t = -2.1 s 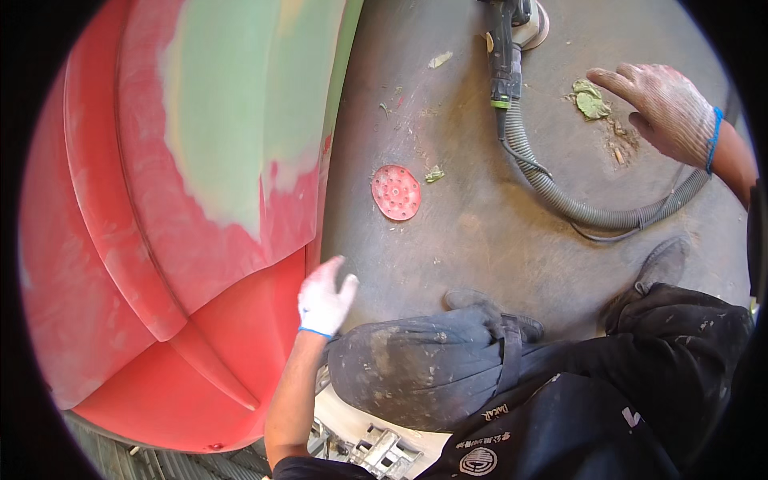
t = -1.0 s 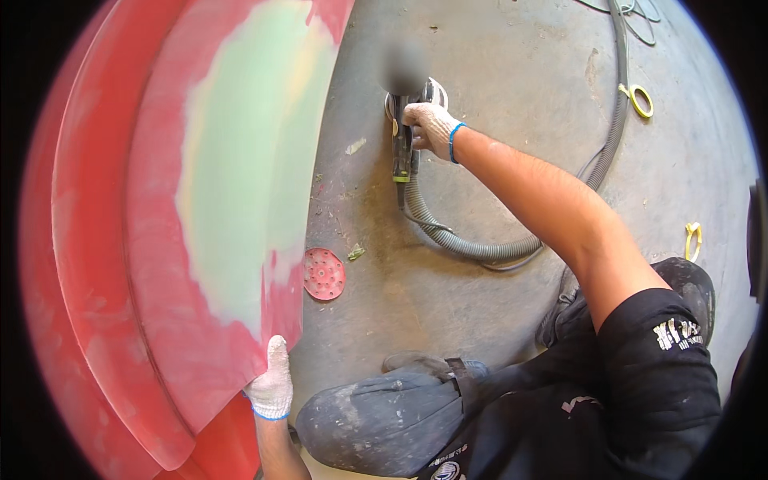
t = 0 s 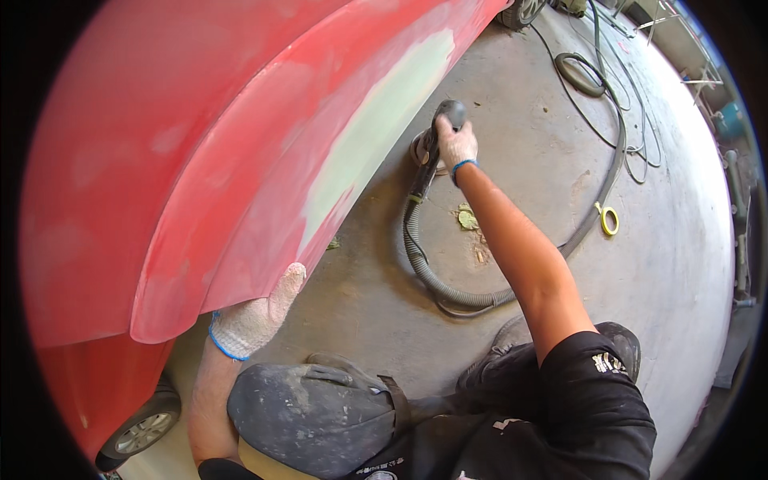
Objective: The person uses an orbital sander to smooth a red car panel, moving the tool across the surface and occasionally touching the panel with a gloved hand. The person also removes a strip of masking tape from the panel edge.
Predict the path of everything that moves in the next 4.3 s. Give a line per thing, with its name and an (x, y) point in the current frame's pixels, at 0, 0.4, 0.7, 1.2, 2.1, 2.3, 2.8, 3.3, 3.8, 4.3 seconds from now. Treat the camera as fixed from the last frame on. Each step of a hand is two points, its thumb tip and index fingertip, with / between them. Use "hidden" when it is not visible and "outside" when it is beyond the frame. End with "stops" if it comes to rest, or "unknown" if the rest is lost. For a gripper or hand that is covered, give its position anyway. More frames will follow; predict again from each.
black orbital sander with grey hose: (442, 132) (434, 152) (434, 152) (434, 152) (440, 134) (451, 133) (448, 135) (464, 123) (416, 122) (450, 128)
red car door with green filler patches: (234, 144) (229, 127) (184, 69) (212, 30) stops
left hand: (298, 274)/(284, 242) (277, 279)/(259, 255) (271, 243)/(265, 188) (278, 138)/(308, 63) (287, 146)/(305, 71) (298, 97)/(319, 13) (293, 155)/(308, 81) (305, 169)/(316, 99) (376, 194)/(368, 170) (283, 181)/(307, 101)
right hand: (439, 115)/(454, 120) (419, 20)/(437, 13) (422, 6)/(422, 8) (434, 40)/(428, 41) (445, 133)/(465, 135) (435, 144)/(448, 137) (439, 148)/(443, 148) (464, 166)/(463, 146) (411, 183)/(411, 165) (433, 180)/(430, 173)

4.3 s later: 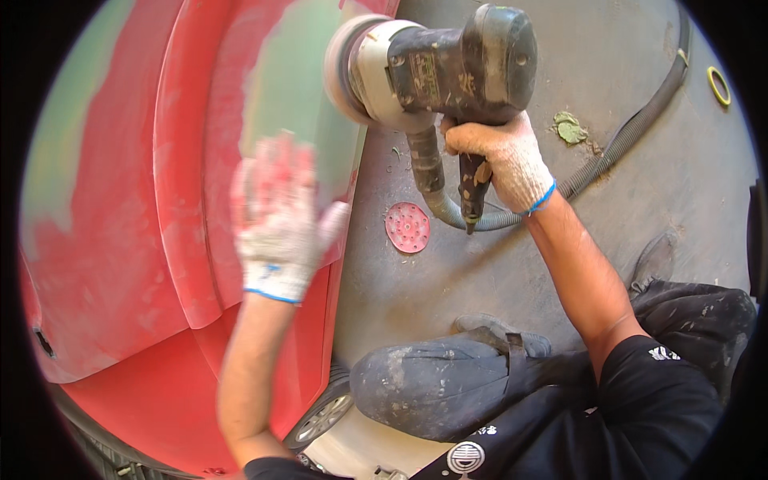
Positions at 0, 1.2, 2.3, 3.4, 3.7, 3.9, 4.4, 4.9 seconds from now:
black orbital sander with grey hose: (432, 72) (441, 79) (376, 110) (339, 152) (346, 104) (332, 176) (332, 161) (335, 146)
left hand: (329, 205)/(295, 146) (299, 128)/(256, 73) (355, 244)/(320, 191) (422, 247)/(388, 214) (422, 242)/(385, 215) (423, 250)/(394, 222) (423, 248)/(387, 217) (420, 249)/(383, 217)
right hand: (447, 137)/(446, 129) (457, 133)/(452, 128) (402, 162)/(401, 114) (385, 196)/(372, 132) (387, 168)/(377, 114) (378, 213)/(362, 146) (382, 200)/(366, 141) (376, 192)/(361, 129)

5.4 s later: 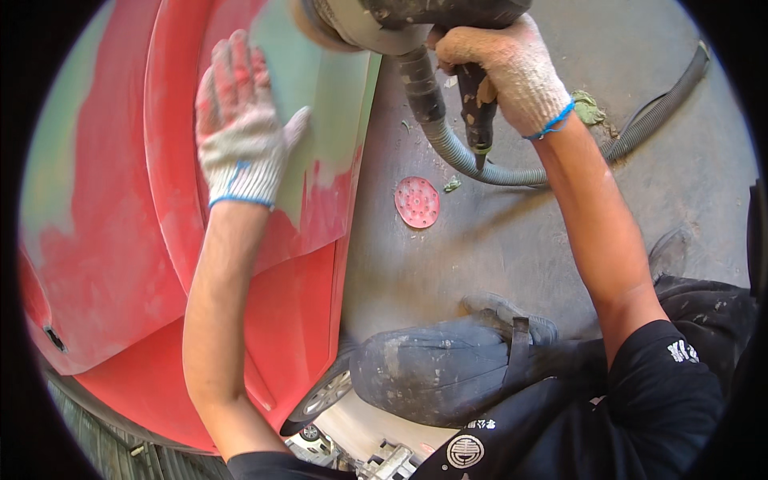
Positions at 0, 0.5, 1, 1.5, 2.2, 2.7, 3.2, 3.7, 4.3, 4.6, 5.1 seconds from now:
black orbital sander with grey hose: (414, 18) (407, 31) (347, 106) (357, 53) (366, 55) (360, 94) (347, 137) (362, 38) (329, 50) (396, 28) (397, 42)
left hand: (297, 125)/(253, 61) (293, 134)/(244, 82) (355, 235)/(325, 188) (384, 247)/(367, 200) (417, 247)/(403, 197) (447, 263)/(439, 217) (451, 267)/(439, 227) (374, 210)/(346, 156) (334, 208)/(318, 159) (294, 107)/(253, 51) (312, 138)/(267, 85)
right hand: (415, 42)/(411, 36) (424, 70)/(427, 61) (388, 152)/(381, 93) (393, 109)/(391, 70) (397, 112)/(395, 78) (393, 149)/(391, 95) (381, 185)/(373, 121) (388, 92)/(389, 54) (367, 105)/(365, 53) (418, 74)/(422, 51) (423, 94)/(427, 62)

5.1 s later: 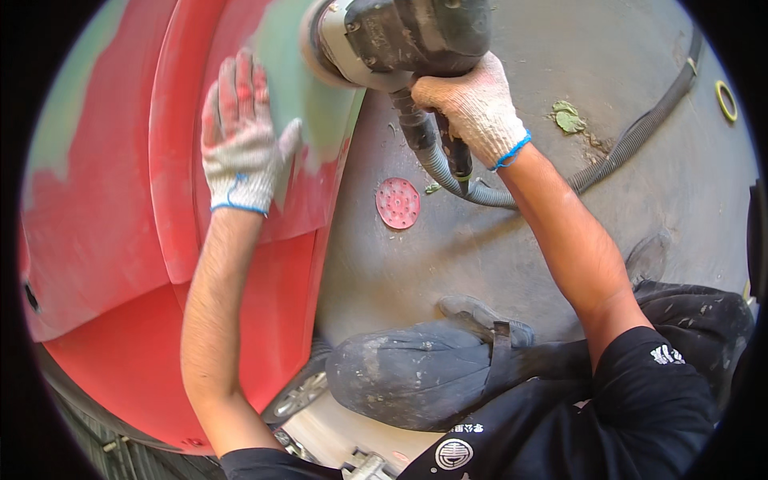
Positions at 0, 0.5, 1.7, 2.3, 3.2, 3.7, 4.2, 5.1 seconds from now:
black orbital sander with grey hose: (396, 38) (352, 119) (375, 77) (392, 12) (475, 28) (404, 51) (367, 52) (424, 35)
left hand: (298, 130)/(261, 69) (401, 216)/(375, 180) (409, 140)/(407, 129) (415, 173)/(385, 133) (290, 135)/(259, 73) (336, 184)/(306, 127) (424, 217)/(397, 167) (290, 101)/(259, 29)
right hand: (416, 89)/(422, 61) (384, 172)/(381, 131) (397, 163)/(381, 109) (428, 55)/(422, 46) (490, 69)/(494, 75) (430, 108)/(429, 81) (393, 110)/(395, 51) (441, 91)/(444, 68)

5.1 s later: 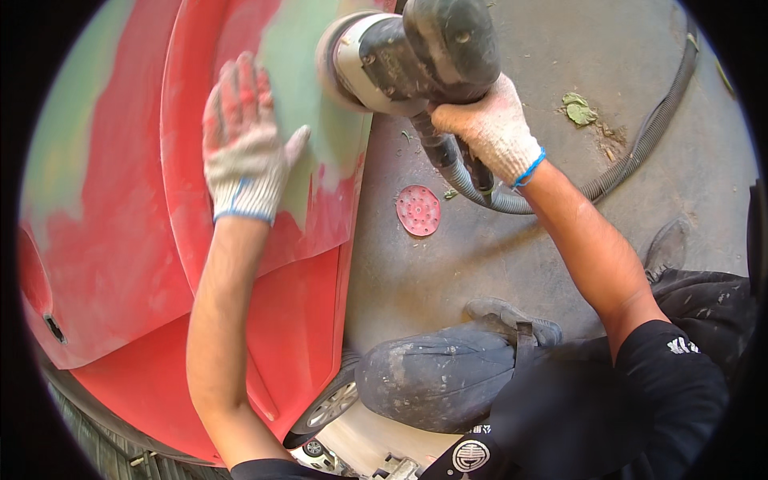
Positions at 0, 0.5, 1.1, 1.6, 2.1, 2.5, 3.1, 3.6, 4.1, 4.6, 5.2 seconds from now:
black orbital sander with grey hose: (410, 58) (392, 49) (301, 39) (418, 43) (441, 27) (420, 68) (331, 191) (341, 184) (332, 191) (398, 24) (388, 41)
left hand: (300, 134)/(261, 73) (310, 151)/(269, 94) (394, 303)/(376, 261) (292, 182)/(262, 111) (286, 229)/(261, 158) (308, 104)/(285, 40) (353, 293)/(328, 248) (406, 285)/(389, 240) (408, 293)/(398, 249) (326, 204)/(291, 143) (293, 218)/(265, 153)
right hand: (435, 109)/(435, 86) (419, 102)/(422, 69) (328, 99)/(330, 76) (429, 120)/(423, 102) (459, 61)/(450, 61) (438, 117)/(444, 99) (370, 230)/(364, 160) (384, 207)/(365, 150) (373, 227)/(358, 149) (402, 37)/(393, 22) (404, 66)/(401, 59)

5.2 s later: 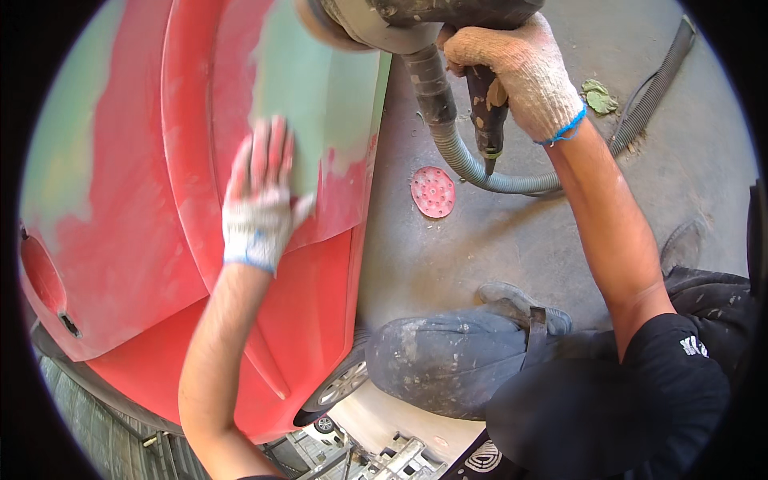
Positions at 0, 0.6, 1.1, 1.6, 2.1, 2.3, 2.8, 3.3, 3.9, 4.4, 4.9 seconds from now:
black orbital sander with grey hose: (414, 18) (378, 66) (392, 30) (377, 34) (390, 12) outside (409, 14) (365, 164) (369, 179) (457, 40) (475, 28)
left hand: (312, 192)/(286, 126) (334, 219)/(315, 159) (382, 270)/(376, 222) (393, 267)/(389, 219) (382, 243)/(376, 189) (329, 143)/(298, 79) (340, 195)/(319, 132) (413, 273)/(404, 243) (414, 289)/(408, 251) (330, 153)/(305, 94) (334, 100)/(299, 43)
right hand: (429, 41)/(426, 36) (413, 124)/(408, 67) (422, 88)/(415, 54) (410, 91)/(404, 42) (421, 61)/(417, 25) (444, 30)/(449, 21) (434, 48)/(437, 43) (395, 205)/(387, 131) (406, 213)/(397, 144) (480, 90)/(486, 66) (500, 89)/(499, 63)

